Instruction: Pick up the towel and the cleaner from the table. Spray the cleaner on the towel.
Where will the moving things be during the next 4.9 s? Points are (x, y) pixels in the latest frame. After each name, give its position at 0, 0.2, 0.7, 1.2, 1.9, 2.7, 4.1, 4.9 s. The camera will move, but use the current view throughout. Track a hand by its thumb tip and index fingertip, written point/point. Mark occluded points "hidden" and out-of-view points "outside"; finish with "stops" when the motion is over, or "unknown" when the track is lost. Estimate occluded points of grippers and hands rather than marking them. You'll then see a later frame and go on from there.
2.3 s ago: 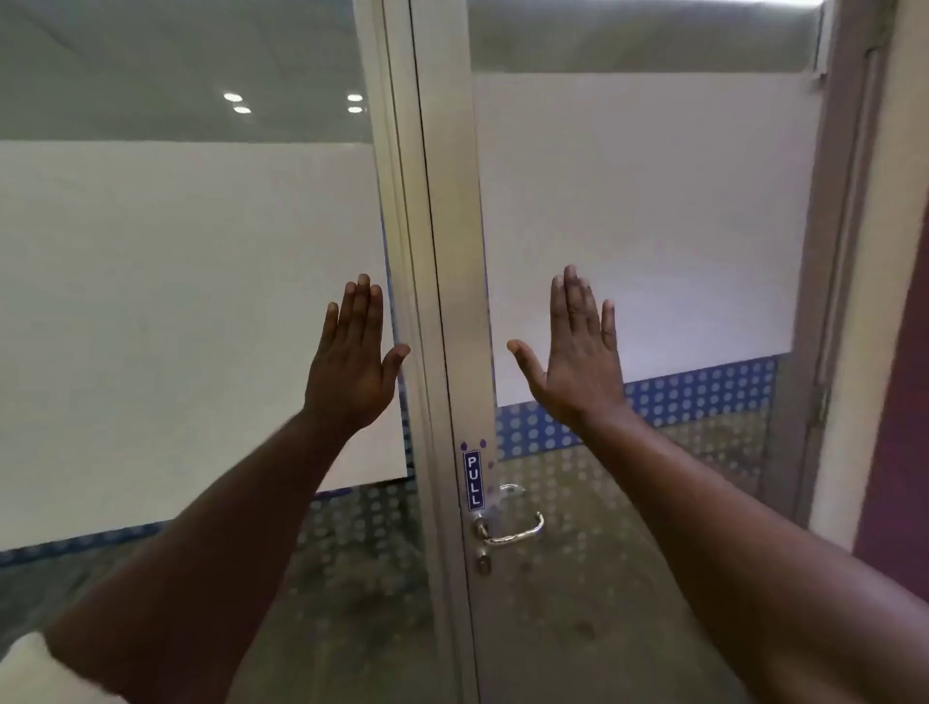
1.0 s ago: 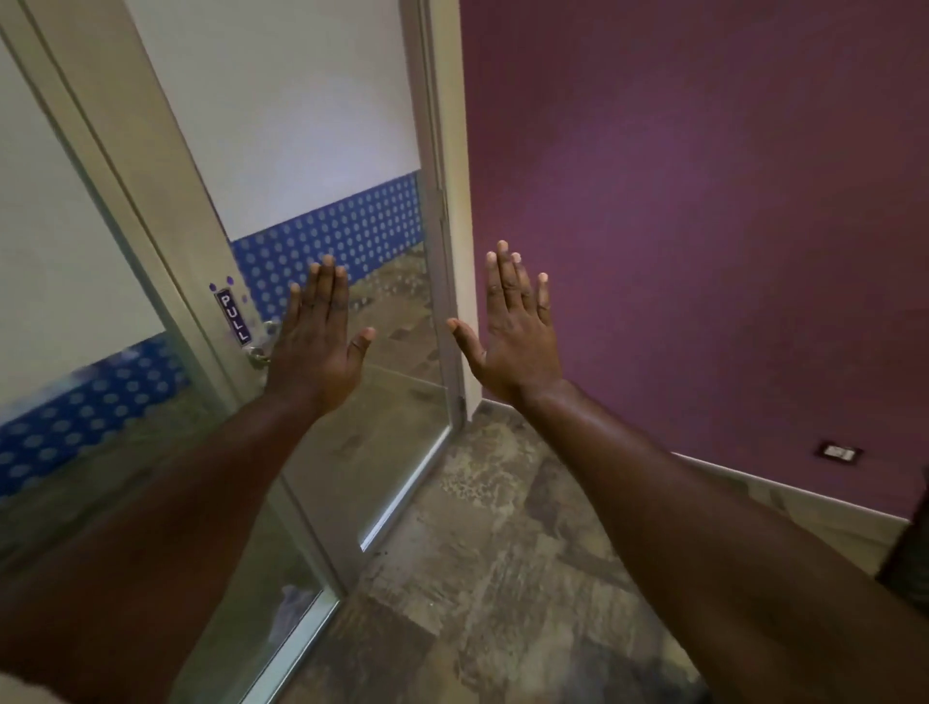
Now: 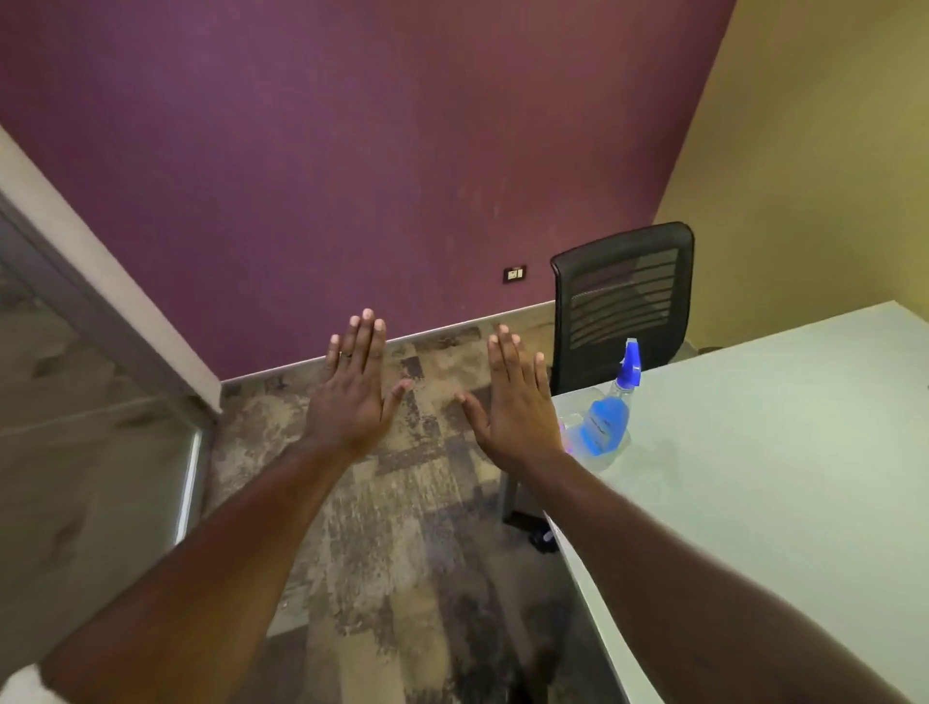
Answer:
purple and cream zigzag towel: (568, 440) (568, 440) (568, 440) (543, 434) (531, 317) (494, 158) (542, 298) (523, 286)
blue cleaner spray bottle: (611, 412) (611, 412) (611, 412) (611, 412) (611, 412) (611, 412) (611, 412) (597, 383)
left hand: (409, 379)/(379, 325) (462, 396)/(442, 348) (542, 461)/(539, 426) (547, 461)/(538, 431) (519, 330)/(514, 328) (463, 60)/(471, 74) (527, 289)/(522, 288) (508, 276)/(502, 275)
right hand: (467, 393)/(500, 340) (510, 404)/(538, 363) (544, 433)/(559, 412) (551, 446)/(564, 420) (536, 317)/(548, 310) (513, 146)/(512, 162) (620, 351)/(653, 329) (602, 337)/(611, 333)

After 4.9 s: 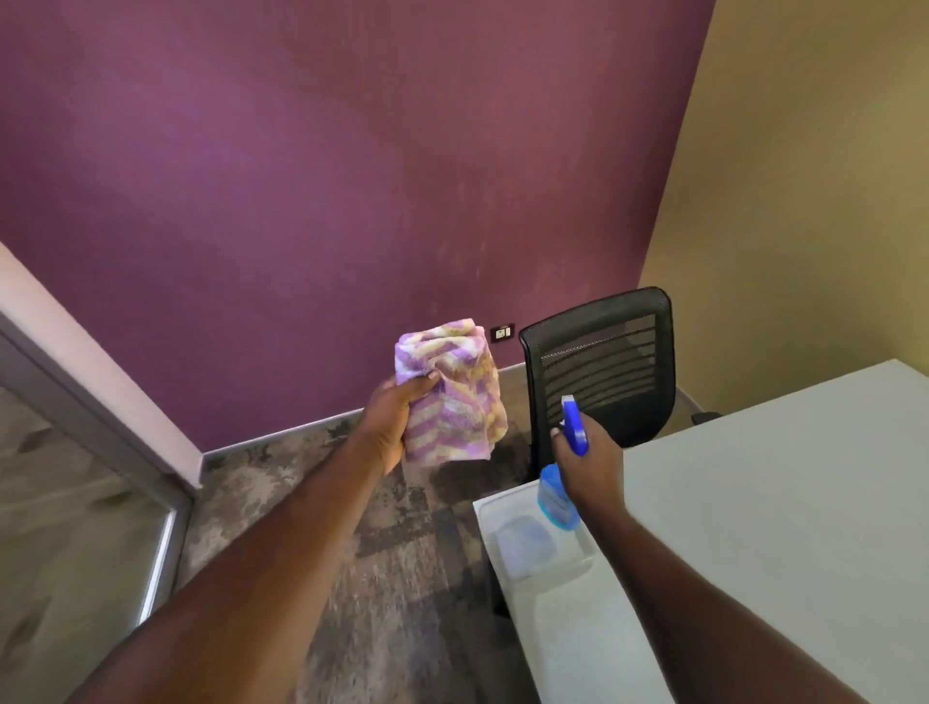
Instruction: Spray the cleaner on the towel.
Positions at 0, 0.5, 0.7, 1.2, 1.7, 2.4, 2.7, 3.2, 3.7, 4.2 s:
purple and cream zigzag towel: (450, 393) (359, 201) (283, 123) (158, 42) (126, 61) (127, 46) (127, 54) (185, 91) (215, 111) (330, 210)
blue cleaner spray bottle: (562, 479) (468, 360) (412, 340) (286, 299) (172, 322) (235, 434) (323, 437) (304, 380) (310, 413) (477, 450)
left hand: (441, 377)/(439, 373) (328, 175)/(341, 172) (244, 85)/(268, 83) outside (91, 25)/(123, 7) outside (51, 8)/(102, 3) (133, 46)/(166, 38) (173, 77)/(205, 70) (300, 194)/(322, 191)
right hand: (556, 435)/(567, 428) (419, 224)/(449, 238) (285, 99)/(344, 136) outside/(140, 20) outside (48, 237)/(146, 276) (199, 239)/(263, 277) (166, 164)/(255, 214) (187, 243)/(259, 273) (460, 355)/(484, 378)

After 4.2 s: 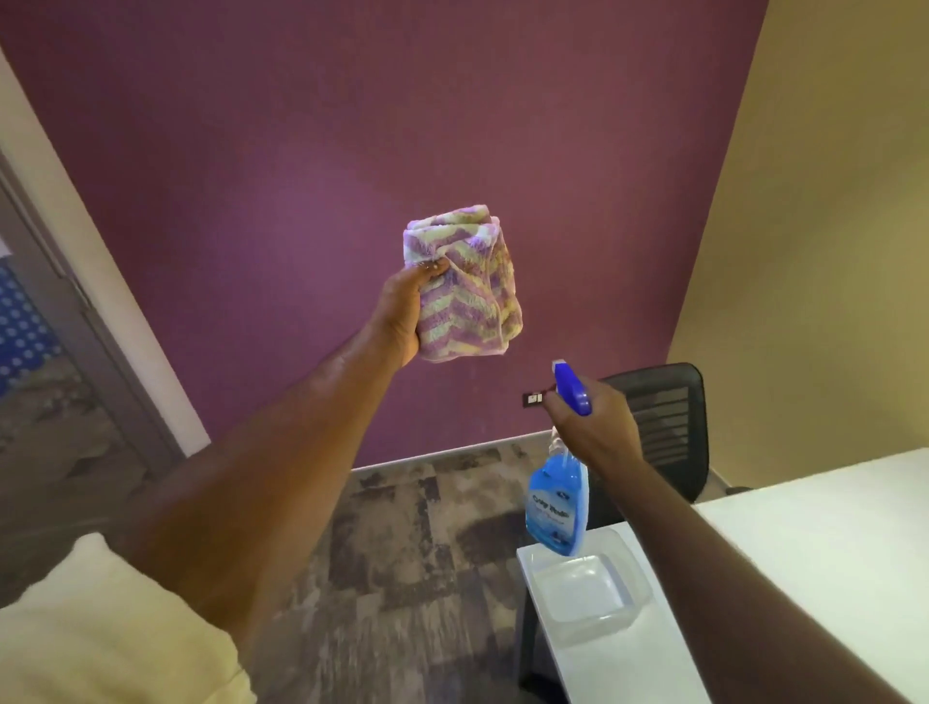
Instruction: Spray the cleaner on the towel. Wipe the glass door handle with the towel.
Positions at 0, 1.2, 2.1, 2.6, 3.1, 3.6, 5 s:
purple and cream zigzag towel: (462, 284) (479, 404) (342, 277) (139, 245) outside outside outside
blue cleaner spray bottle: (560, 472) (617, 558) hidden hidden hidden hidden hidden
left hand: (447, 273)/(455, 271) (472, 393)/(475, 391) (327, 259)/(327, 264) (107, 245)/(112, 241) outside outside outside
right hand: (551, 395)/(566, 415) (603, 525)/(644, 502) (347, 265)/(367, 242) (128, 236)/(143, 224) outside outside outside

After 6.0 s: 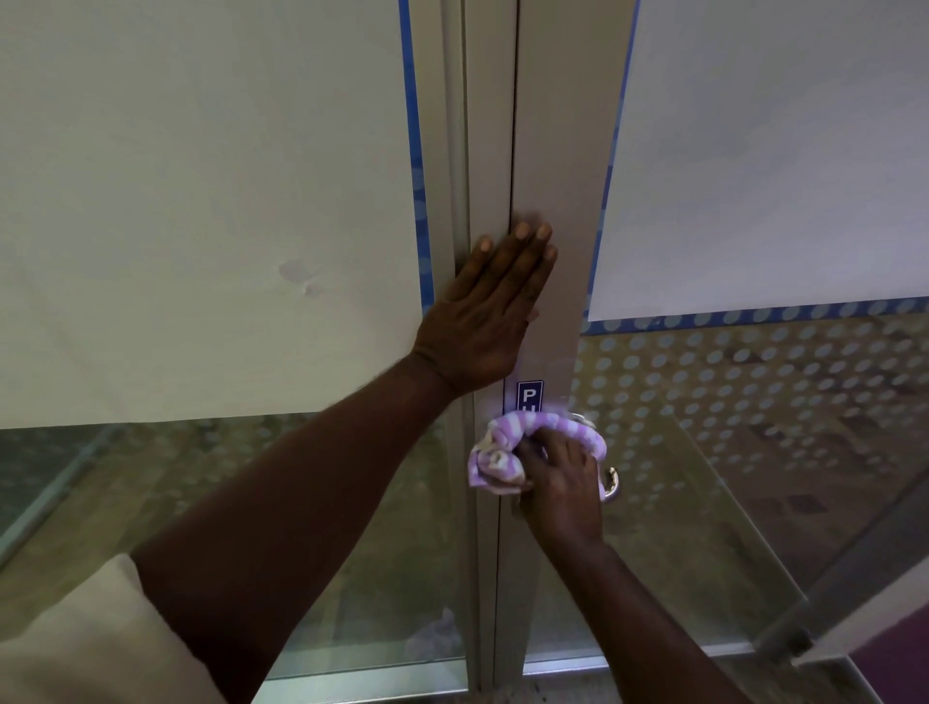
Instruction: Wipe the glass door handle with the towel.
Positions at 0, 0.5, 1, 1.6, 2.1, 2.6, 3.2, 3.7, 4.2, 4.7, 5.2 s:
purple and cream zigzag towel: (528, 447) (543, 425) (543, 495) (581, 509) (572, 505) (586, 488) (624, 500) (611, 510) (687, 529) (622, 513) (572, 515)
right hand: (525, 476)/(519, 445) (529, 461)/(532, 423) (526, 541)/(521, 514) (579, 555)/(559, 511) (572, 550)/(553, 500) (602, 538)/(598, 474) (610, 518)/(626, 499) (590, 527)/(608, 506) (677, 537)/(699, 524) (596, 516)/(598, 496) (544, 527)/(555, 501)

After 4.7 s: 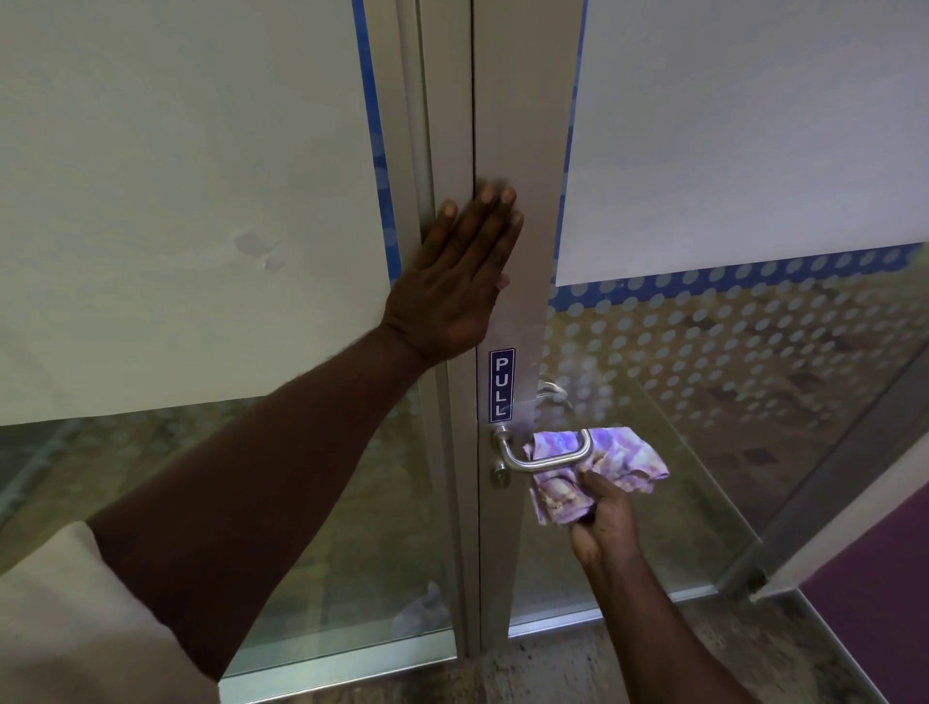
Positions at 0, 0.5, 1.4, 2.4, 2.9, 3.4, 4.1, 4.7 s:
purple and cream zigzag towel: (595, 472) (548, 478) (590, 463) (497, 485) (527, 481) (565, 475) (602, 473) (523, 344)
left hand: (494, 261)/(500, 205) (493, 259)/(501, 204) (492, 259)/(498, 204) (508, 345)/(508, 294) (525, 462)/(530, 402) (544, 486)/(560, 421) (560, 459)/(550, 426) (491, 231)/(522, 181)
right hand: (571, 477)/(573, 458) (523, 492)/(532, 467) (583, 479)/(585, 457) (523, 529)/(504, 469) (573, 524)/(565, 465) (574, 521)/(598, 460) (580, 486)/(593, 457) (549, 371)/(548, 323)

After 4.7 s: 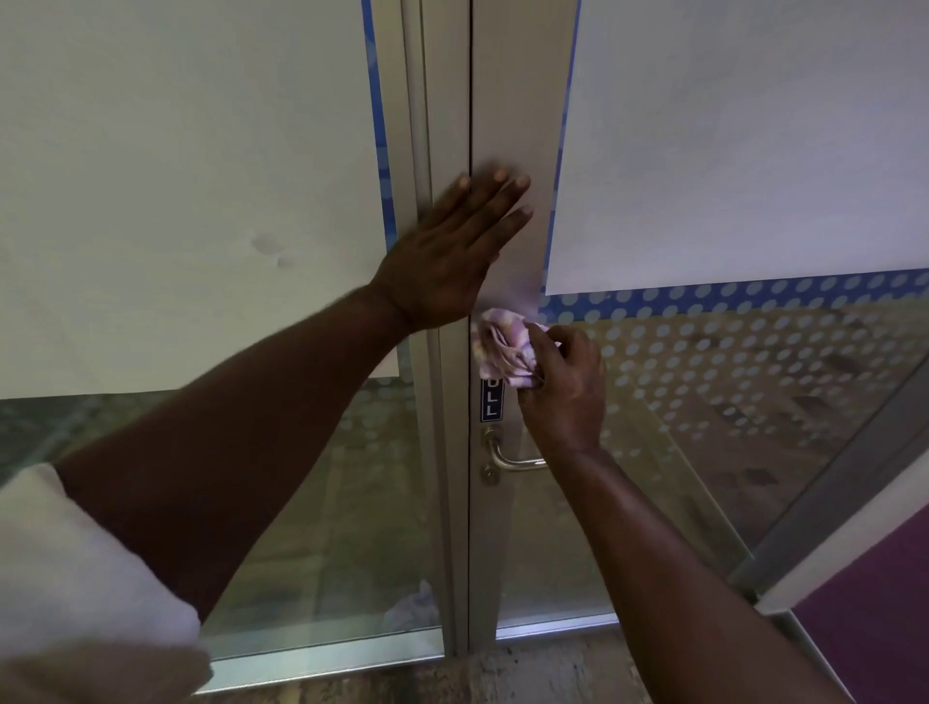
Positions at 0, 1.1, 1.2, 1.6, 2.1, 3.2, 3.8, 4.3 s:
purple and cream zigzag towel: (511, 347) (493, 437) (497, 438) (497, 456) (539, 472) (585, 467) (499, 473) (512, 483)
right hand: (534, 373)/(535, 328) (493, 470)/(488, 441) (496, 474)/(490, 444) (491, 491)/(482, 468) (540, 516)/(528, 489) (573, 490)/(577, 460) (485, 498)/(492, 465) (504, 507)/(513, 461)

